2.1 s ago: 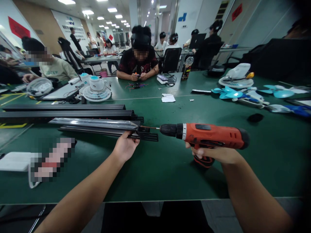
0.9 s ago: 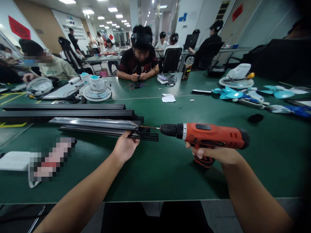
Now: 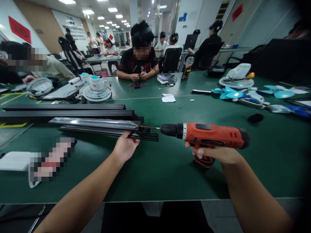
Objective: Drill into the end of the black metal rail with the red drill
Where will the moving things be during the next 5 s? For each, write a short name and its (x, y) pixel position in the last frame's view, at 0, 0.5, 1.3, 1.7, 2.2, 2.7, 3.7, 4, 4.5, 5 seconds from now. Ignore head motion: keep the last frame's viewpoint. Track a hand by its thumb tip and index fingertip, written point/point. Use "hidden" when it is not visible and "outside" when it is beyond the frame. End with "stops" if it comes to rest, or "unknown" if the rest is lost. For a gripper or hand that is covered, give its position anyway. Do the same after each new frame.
left hand: (133, 131)/(133, 128) (133, 130)/(133, 127) (133, 130)/(133, 128) (133, 130)/(132, 126) (133, 130)/(133, 125) (132, 130)/(133, 127) (132, 130)/(134, 123) stops

